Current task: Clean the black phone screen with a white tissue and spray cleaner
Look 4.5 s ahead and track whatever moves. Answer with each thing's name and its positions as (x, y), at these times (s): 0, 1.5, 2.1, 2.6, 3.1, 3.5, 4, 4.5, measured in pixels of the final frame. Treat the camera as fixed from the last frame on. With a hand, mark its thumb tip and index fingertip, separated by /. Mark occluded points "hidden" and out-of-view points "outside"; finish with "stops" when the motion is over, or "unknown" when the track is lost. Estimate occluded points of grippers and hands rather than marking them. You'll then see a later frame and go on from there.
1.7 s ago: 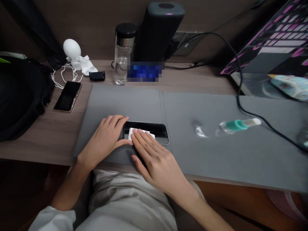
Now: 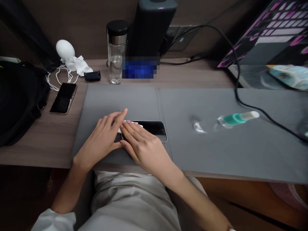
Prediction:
folded white tissue: (129, 126) (129, 126) (141, 126) (153, 127) (158, 125) (160, 127) (179, 119) (183, 120)
left hand: (126, 139)/(130, 111) (126, 138)/(128, 114) (132, 141)/(128, 116) (130, 142)/(128, 118) (131, 142)/(128, 118) (130, 141)/(128, 121) stops
right hand: (122, 141)/(118, 127) (123, 141)/(119, 127) (138, 141)/(133, 124) (150, 141)/(147, 122) (156, 136)/(153, 119) (166, 137)/(156, 127) (184, 132)/(173, 118) (158, 141)/(157, 120)

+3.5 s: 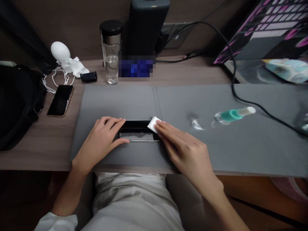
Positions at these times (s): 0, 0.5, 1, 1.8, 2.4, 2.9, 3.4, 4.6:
black phone with silver edge: (140, 131) (140, 131) (142, 131) (142, 131) (144, 130) (144, 136) (127, 119) (132, 123)
folded white tissue: (158, 126) (176, 117) (181, 118) stops
clear spray bottle with teal collar: (229, 116) (229, 116) (229, 116) (229, 116) (229, 116) (229, 116) (229, 116) (204, 134)
left hand: (129, 141)/(126, 121) (129, 142)/(126, 121) (129, 142)/(127, 122) (130, 143)/(127, 122) (130, 144)/(131, 121) (137, 145)/(134, 133) (124, 126)/(125, 115) (118, 122)/(131, 113)
right hand: (164, 136)/(153, 126) (182, 130)/(170, 117) (156, 140)/(154, 120) (157, 140)/(153, 122) (153, 142)/(157, 115) (154, 142)/(158, 119) (282, 117)/outside (210, 139)/(214, 97)

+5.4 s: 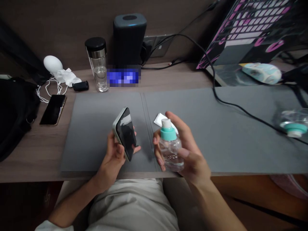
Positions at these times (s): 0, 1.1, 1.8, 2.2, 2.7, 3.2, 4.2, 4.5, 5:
black phone with silver edge: (125, 133) (130, 134) (125, 138) (121, 149) (112, 143) (118, 145) (121, 142) (125, 141) (125, 141)
folded white tissue: (163, 121) (163, 121) (163, 121) (163, 121) (163, 122) (166, 125) (130, 141) (119, 140) (110, 143)
clear spray bottle with teal collar: (170, 146) (151, 150) (215, 115) (208, 116) stops
left hand: (119, 143)/(122, 128) (128, 154)/(127, 131) (112, 130)/(134, 129) (113, 138)/(119, 129) (121, 152)/(110, 121) (122, 158)/(118, 126) (113, 157)/(110, 131) (109, 160)/(108, 130) (93, 144)/(97, 122)
right hand: (178, 148)/(166, 116) (142, 151)/(142, 141) (193, 116)/(239, 90) (218, 123)/(264, 93) (164, 128)/(166, 115) (167, 129)/(174, 116) (124, 162)/(125, 138) (111, 162)/(114, 137) (102, 170)/(104, 142)

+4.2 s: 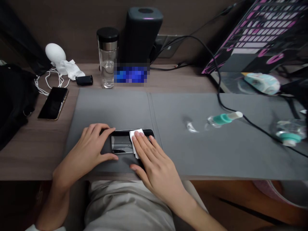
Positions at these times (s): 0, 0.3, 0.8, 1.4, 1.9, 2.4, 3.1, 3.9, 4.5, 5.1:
folded white tissue: (137, 141) (125, 140) (114, 141) (120, 137) (138, 138) (150, 135) (154, 143) (152, 140) (153, 140) (150, 136)
left hand: (118, 157)/(115, 129) (113, 159)/(113, 128) (100, 142)/(103, 119) (103, 135)/(107, 121) (120, 156)/(120, 130) (123, 154)/(121, 129) stops
right hand: (129, 162)/(133, 137) (116, 162)/(120, 136) (106, 171)/(109, 141) (113, 156)/(115, 134) (134, 154)/(137, 133) (144, 151)/(149, 129) (144, 161)/(149, 136) (143, 154)/(147, 132) (142, 154)/(147, 135) (141, 152)/(146, 129)

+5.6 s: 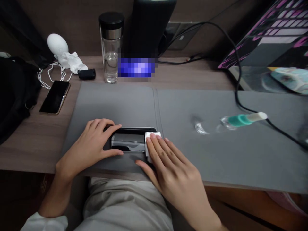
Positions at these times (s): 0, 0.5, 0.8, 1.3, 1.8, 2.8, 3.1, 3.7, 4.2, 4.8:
folded white tissue: (153, 143) (148, 139) (146, 136) (141, 136) (139, 145) (148, 140) (136, 143) (127, 144) (127, 145) (121, 143)
left hand: (123, 153)/(121, 127) (123, 153)/(122, 127) (123, 153)/(121, 127) (123, 153)/(121, 127) (124, 153)/(121, 127) (124, 154)/(121, 127) (125, 154)/(122, 128) (123, 155)/(122, 120) stops
right hand: (139, 160)/(148, 137) (136, 157)/(142, 133) (136, 157)/(142, 130) (133, 157)/(136, 131) (133, 163)/(133, 139) (141, 155)/(142, 135) (133, 161)/(130, 141) (124, 163)/(121, 140) (123, 163)/(119, 142) (113, 161)/(114, 139)

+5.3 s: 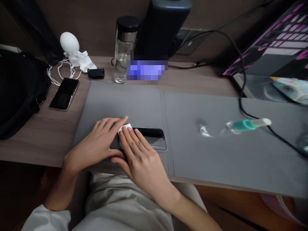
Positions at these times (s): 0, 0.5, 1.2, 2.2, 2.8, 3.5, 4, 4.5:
folded white tissue: (126, 134) (124, 135) (123, 139) (153, 131) (161, 137) (145, 145) (125, 140) (126, 131)
left hand: (124, 151)/(129, 119) (121, 148)/(129, 118) (123, 150)/(129, 119) (127, 147)/(128, 123) (126, 148)/(127, 123) (126, 137)/(127, 123) (122, 127)/(123, 114) (123, 133)/(122, 109)
right hand: (112, 158)/(120, 133) (110, 161)/(118, 135) (108, 169)/(118, 139) (143, 145)/(150, 123) (148, 152)/(160, 130) (130, 169)/(141, 142) (115, 168)/(119, 141) (120, 150)/(121, 131)

